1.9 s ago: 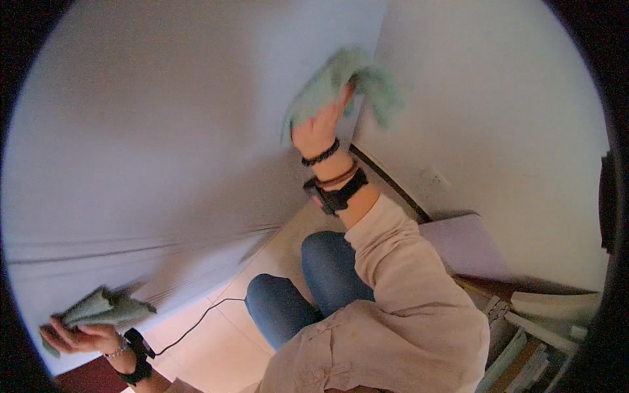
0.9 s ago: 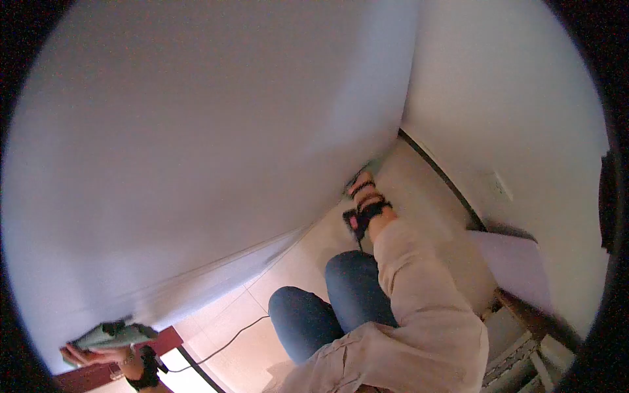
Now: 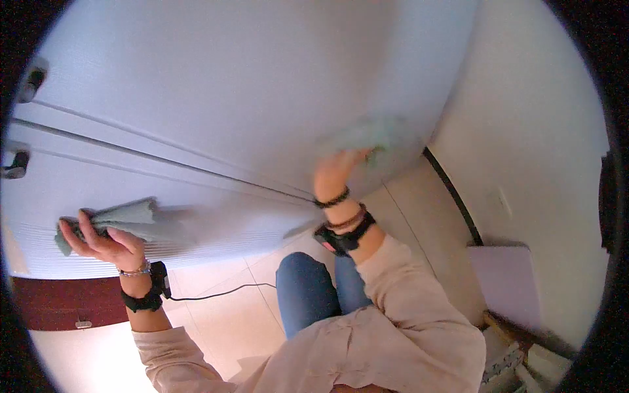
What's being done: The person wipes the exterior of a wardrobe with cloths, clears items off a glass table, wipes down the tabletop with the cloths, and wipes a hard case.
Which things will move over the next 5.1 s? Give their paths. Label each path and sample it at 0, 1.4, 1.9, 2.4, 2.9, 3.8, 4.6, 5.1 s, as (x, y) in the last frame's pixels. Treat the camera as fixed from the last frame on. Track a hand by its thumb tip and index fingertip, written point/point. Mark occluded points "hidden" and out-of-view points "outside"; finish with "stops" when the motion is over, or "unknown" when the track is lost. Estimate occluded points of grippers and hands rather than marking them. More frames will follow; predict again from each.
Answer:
light green cloth: (369, 140) (345, 199) (397, 117) (348, 23) (121, 124) (71, 175) (37, 124) (241, 180)
gray-green cloth: (118, 222) (145, 228) (116, 231) (115, 232) (108, 226) (107, 226) (103, 226) (107, 230)
left hand: (109, 228)/(79, 210) (117, 230)/(81, 207) (113, 233)/(88, 220) (123, 229)/(103, 217) (121, 224)/(101, 214) (122, 226)/(100, 221) (119, 227)/(95, 221) (120, 230)/(100, 221)
right hand: (314, 150)/(325, 140) (344, 188)/(349, 184) (356, 120)/(378, 108) (305, 51)/(340, 21) (135, 155)/(125, 119) (83, 184)/(65, 159) (63, 142)/(44, 128) (226, 186)/(221, 166)

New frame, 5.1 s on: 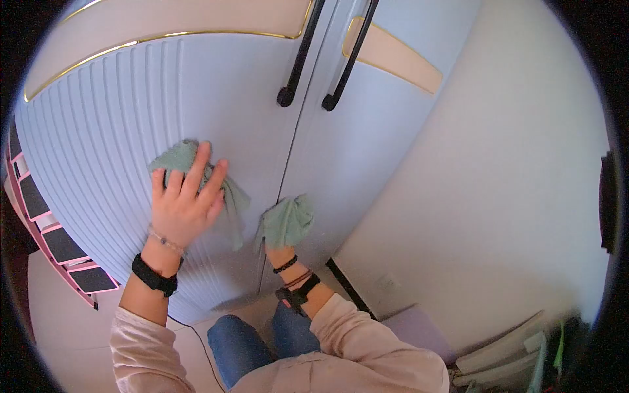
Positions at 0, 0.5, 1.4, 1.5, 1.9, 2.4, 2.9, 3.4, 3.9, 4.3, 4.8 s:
light green cloth: (287, 221) (305, 194) (294, 185) (288, 187) (271, 261) (263, 270) (265, 289) (298, 272) (332, 227) (313, 241) (278, 193)
gray-green cloth: (199, 179) (212, 177) (225, 175) (224, 167) (240, 183) (219, 200) (194, 218) (213, 219) (194, 216) (183, 213) (162, 206)
left hand: (215, 191)/(222, 163) (227, 184)/(233, 158) (234, 178)/(241, 151) (233, 169)/(237, 144) (237, 180)/(242, 149) (216, 181)/(214, 156) (200, 196)/(190, 164) (224, 200)/(215, 167) (190, 201)/(181, 168) (175, 200)/(166, 167) (153, 205)/(154, 175)
right hand: (264, 224)/(275, 206) (279, 196)/(277, 181) (266, 190)/(277, 165) (273, 181)/(280, 165) (256, 266)/(257, 257) (250, 276)/(249, 265) (258, 289)/(264, 281) (316, 267)/(305, 267) (352, 224)/(334, 216) (329, 234)/(318, 239) (267, 228)/(269, 206)

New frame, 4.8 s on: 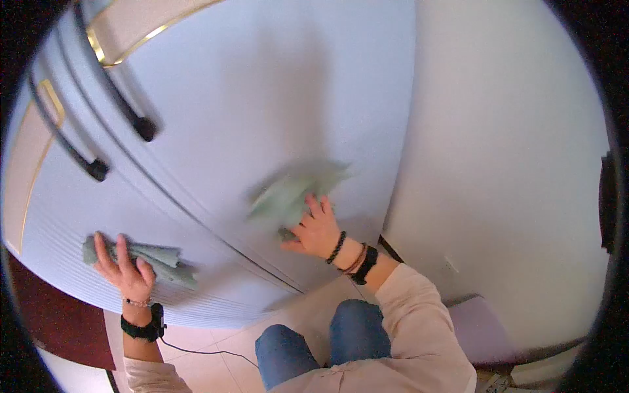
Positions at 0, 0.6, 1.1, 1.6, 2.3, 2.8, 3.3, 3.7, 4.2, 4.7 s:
light green cloth: (293, 195) (253, 114) (296, 16) (299, 90) outside hidden hidden hidden hidden hidden
gray-green cloth: (140, 258) (130, 256) (116, 255) (130, 259) (135, 268) hidden hidden hidden hidden hidden
left hand: (133, 258)/(118, 235) (136, 255)/(121, 233) (131, 255)/(114, 235) (142, 261)/(132, 242) (145, 281)/(144, 264) unknown
right hand: (285, 242)/(283, 215) (272, 151)/(267, 112) outside (272, 122)/(272, 86) outside unknown

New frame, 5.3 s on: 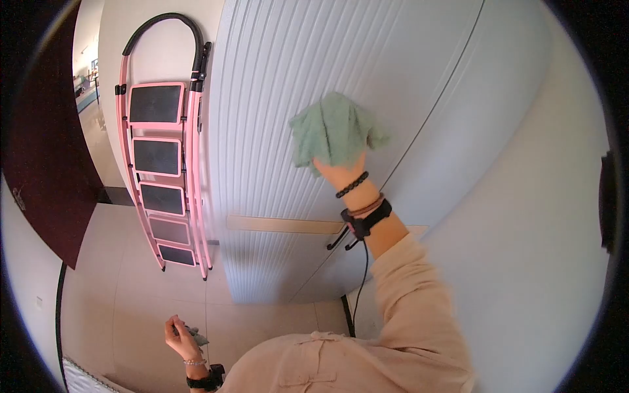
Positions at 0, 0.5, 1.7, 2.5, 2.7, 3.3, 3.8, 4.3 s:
light green cloth: (336, 131) (328, 140) (397, 132) (389, 135) (391, 136) (328, 24) (366, 148) (430, 104)
gray-green cloth: (195, 337) (198, 331) (258, 231) (322, 146) (318, 103) (208, 206) (198, 183) (197, 194)
left hand: (176, 321)/(178, 319) (176, 312)/(180, 311) (255, 227)/(238, 208) (318, 127)/(320, 119) (312, 70)/(311, 58) (197, 200)/(194, 195) (196, 179)/(194, 164) (196, 181)/(188, 174)
right hand: (309, 142)/(320, 116) (301, 147)/(316, 120) (373, 129)/(382, 116) (367, 133)/(380, 111) (368, 135)/(381, 115) (295, 33)/(310, 32) (348, 144)/(362, 132) (418, 105)/(426, 85)

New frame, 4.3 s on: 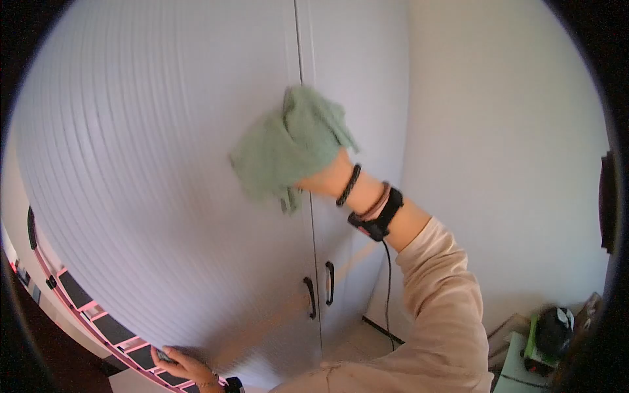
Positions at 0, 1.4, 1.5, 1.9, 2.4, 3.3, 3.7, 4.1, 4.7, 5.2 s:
light green cloth: (290, 143) (372, 253) (371, 253) (330, 146) (309, 214) (311, 248) (314, 258) (311, 276) (314, 269) (316, 253)
gray-green cloth: (171, 358) (191, 367) (189, 349) (204, 362) (210, 355) (217, 351) (216, 352) (215, 352) (219, 349) (220, 350)
left hand: (161, 349)/(151, 345) (152, 359)/(143, 353) (156, 344)/(149, 334) (174, 354)/(169, 348) (181, 343)/(181, 338) (194, 341)/(195, 335) (193, 340)/(194, 335) (191, 341)/(189, 336) (194, 337)/(194, 331) (197, 336)/(196, 329)
right hand: (279, 155)/(272, 128) (359, 249)/(362, 247) (370, 244)/(369, 242) (308, 164)/(315, 157) (295, 223)/(296, 214) (310, 251)/(308, 243) (306, 260)/(307, 255) (308, 277)/(308, 270) (308, 263)/(309, 259) (305, 262)/(302, 251)

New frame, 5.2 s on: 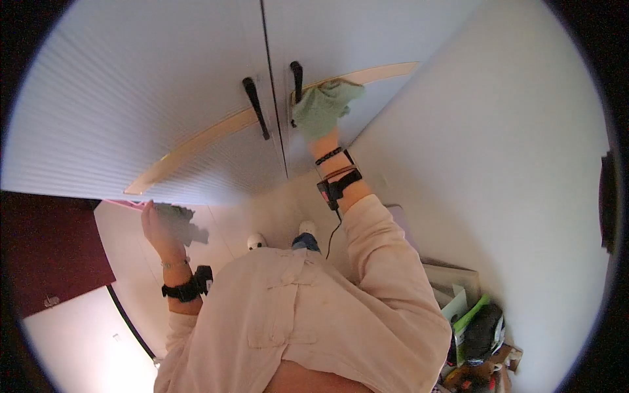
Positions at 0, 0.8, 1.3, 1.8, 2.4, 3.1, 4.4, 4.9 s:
light green cloth: (324, 106) (384, 84) (370, 122) (209, 140) (217, 147) (125, 197) (92, 260) (86, 251)
gray-green cloth: (177, 222) (175, 221) (56, 218) (67, 225) (84, 208) (112, 173) (101, 68) (96, 113)
left hand: (153, 209)/(153, 198) (143, 211)/(142, 204) (60, 176)/(25, 196) (69, 231)/(50, 191) (78, 212)/(70, 159) (111, 160)/(103, 132) (91, 52)/(98, 40) (100, 95)/(89, 82)
right hand: (307, 113)/(308, 99) (366, 95)/(369, 94) (345, 123)/(352, 111) (192, 150)/(189, 145) (193, 155)/(191, 150) (129, 197)/(116, 194) (89, 219)/(102, 222) (82, 211)/(94, 206)

